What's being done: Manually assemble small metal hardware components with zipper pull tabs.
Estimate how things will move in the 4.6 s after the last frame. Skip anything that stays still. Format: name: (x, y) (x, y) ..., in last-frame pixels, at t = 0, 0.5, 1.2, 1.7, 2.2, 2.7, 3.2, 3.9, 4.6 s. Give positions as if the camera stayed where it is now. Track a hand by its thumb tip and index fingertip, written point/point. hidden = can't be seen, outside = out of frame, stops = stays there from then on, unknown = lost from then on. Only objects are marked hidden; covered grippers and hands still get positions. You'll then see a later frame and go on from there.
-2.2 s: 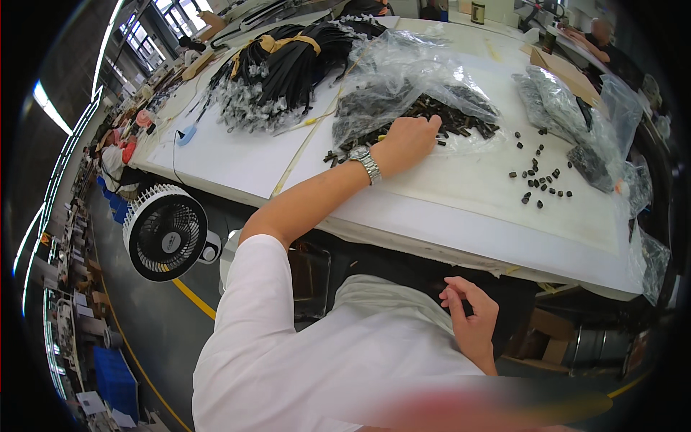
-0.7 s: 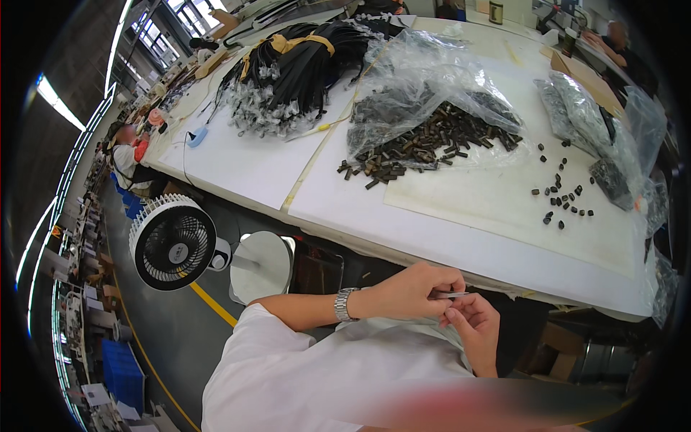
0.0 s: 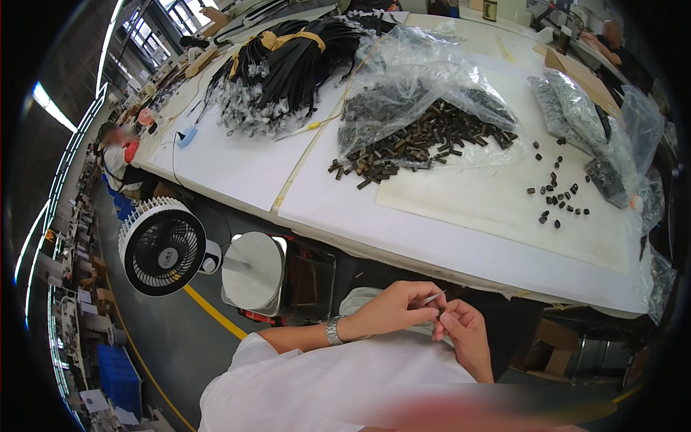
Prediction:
metal tweezers: (428, 300) (428, 300) (430, 294) (432, 308) (433, 314) (413, 305) (403, 320) (418, 312) (421, 313)
small dark loop piece: (441, 313) (436, 315) (436, 306) (433, 311) (431, 315) (428, 319) (418, 341) (433, 325) (428, 333)
left hand: (438, 313)/(439, 308) (434, 317)/(433, 312) (430, 302)/(430, 295) (430, 309)/(432, 305) (428, 315)/(430, 310) (420, 316)/(422, 311) (412, 341)/(410, 337) (427, 329)/(426, 324) (426, 336)/(420, 334)
right hand: (445, 312)/(442, 313) (441, 315)/(438, 317) (441, 310)/(439, 303) (442, 303)/(434, 309) (441, 312)/(433, 313) (434, 321)/(429, 318) (425, 343)/(423, 340) (436, 327)/(438, 327) (431, 335)/(432, 333)

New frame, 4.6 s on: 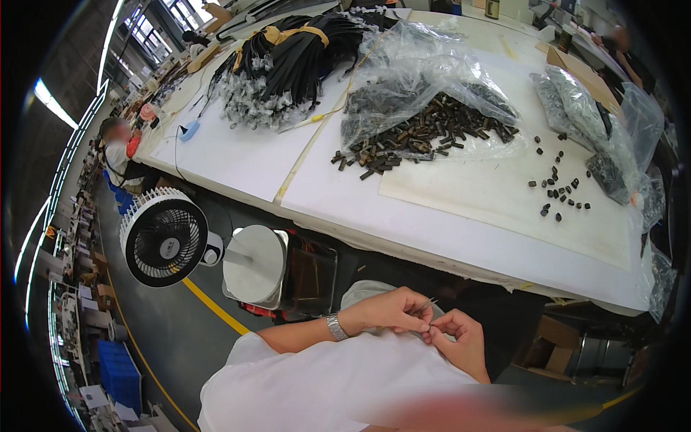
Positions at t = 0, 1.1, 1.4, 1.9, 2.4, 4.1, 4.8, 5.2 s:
metal tweezers: (423, 306) (413, 279) (406, 282) (403, 296) (422, 277) (449, 298) stops
small dark loop piece: (430, 326) (432, 288) (428, 288) (427, 305) (445, 294) (463, 296) (453, 295) (452, 294)
left hand: (428, 329)/(422, 327) (432, 287)/(430, 285) (425, 287)/(430, 289) (427, 307)/(423, 301) (444, 290)/(442, 288) (434, 302)/(455, 284) (412, 306)/(445, 286) (415, 306)/(444, 285)
right hand: (433, 328)/(434, 326) (433, 290)/(441, 286) (430, 295)/(436, 287) (436, 306)/(433, 300) (449, 299)/(450, 293) (464, 302)/(468, 294) (451, 302)/(458, 298) (452, 302)/(458, 290)

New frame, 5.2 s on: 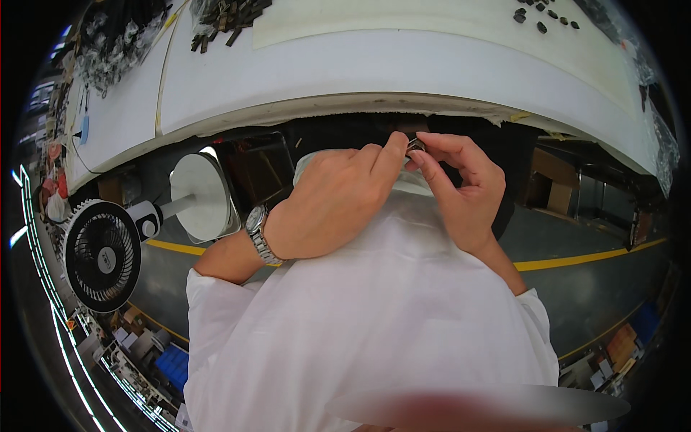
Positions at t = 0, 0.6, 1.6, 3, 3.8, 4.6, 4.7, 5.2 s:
metal tweezers: (408, 148) (405, 154) (385, 199) (375, 191) (386, 178) (359, 40) outside hidden
small dark loop piece: (415, 145) (410, 155) (400, 203) (400, 189) (401, 177) (529, 30) (537, 21) hidden
left hand: (370, 174)/(399, 134) (370, 172)/(396, 146) (382, 200)/(382, 214) (373, 199)/(377, 197) (384, 181)/(384, 189) (369, 53)/(361, 39) outside outside
right hand: (419, 155)/(422, 136) (411, 164)/(414, 141) (408, 205)/(397, 199) (408, 190)/(404, 179) (408, 185)/(397, 173) (525, 40)/(522, 25) (537, 29)/(535, 13) (539, 35)/(532, 23)

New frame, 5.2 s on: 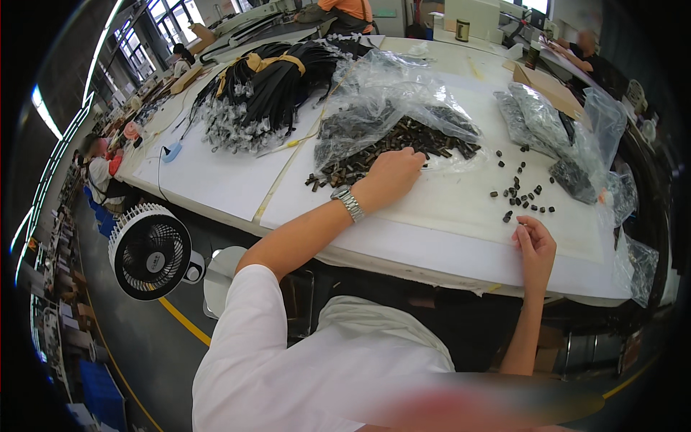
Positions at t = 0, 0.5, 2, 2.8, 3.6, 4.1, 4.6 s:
left hand: (418, 172)/(413, 166) (405, 166)/(406, 163) (409, 311)/(404, 308) (408, 314)/(407, 311) (412, 311)/(414, 304) (407, 311)/(412, 301) (401, 304)/(402, 298)
right hand: (520, 226)/(517, 217) (521, 226)/(517, 219) (415, 316)/(412, 317) (413, 315)/(414, 314) (421, 310)/(416, 310) (414, 311)/(410, 310) (411, 308)/(407, 307)

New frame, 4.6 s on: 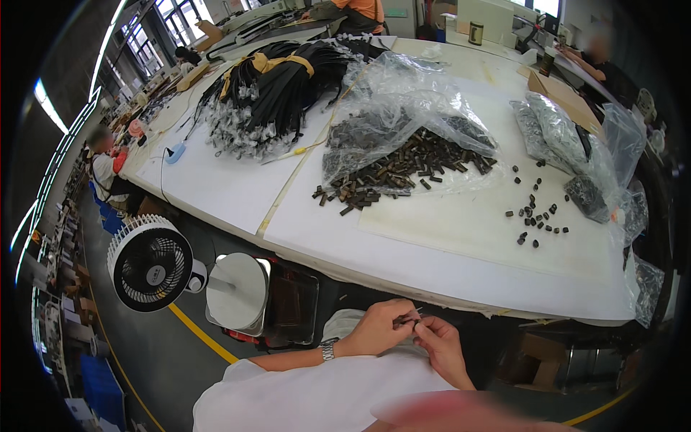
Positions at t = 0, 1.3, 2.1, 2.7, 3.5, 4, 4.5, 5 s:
metal tweezers: (406, 316) hidden (397, 325) (398, 326) (395, 335) (418, 329) (384, 312) (383, 323)
small dark loop piece: (415, 324) (414, 325) (415, 332) (415, 342) (412, 348) (421, 335) (411, 315) (417, 318)
left hand: (412, 321)/(413, 315) (409, 326)/(412, 321) (409, 333)/(412, 325) (411, 341)/(412, 335) (409, 349)/(407, 347) (418, 338)/(413, 333) (410, 316)/(411, 316) (412, 319)/(410, 317)
right hand: (421, 325)/(417, 323) (420, 324)/(414, 327) (419, 336)/(416, 332) (420, 344)/(418, 340) (415, 350)/(418, 349) (421, 342)/(428, 339) (413, 319)/(418, 313) (420, 320)/(417, 311)

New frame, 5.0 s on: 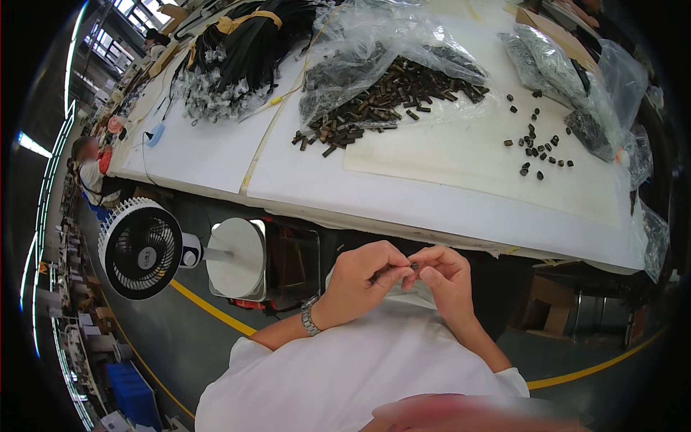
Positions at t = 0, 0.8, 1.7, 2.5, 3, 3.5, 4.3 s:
metal tweezers: (378, 275) (374, 254) (397, 253) (415, 271) (417, 258) (417, 261) (418, 265)
small dark loop piece: (413, 266) (412, 259) (430, 267) (426, 265) (424, 254) (422, 260) (422, 265)
left hand: (409, 268)/(405, 266) (402, 258)/(401, 254) (405, 262)/(417, 244) (406, 277)/(420, 261) (409, 272)/(414, 257) (409, 269)/(414, 255) (407, 272)/(409, 268)
right hand: (418, 268)/(413, 258) (424, 259)/(414, 255) (430, 272)/(434, 262) (426, 270)/(434, 262) (423, 264)/(431, 252) (424, 262)/(428, 256) (428, 268)/(427, 257)

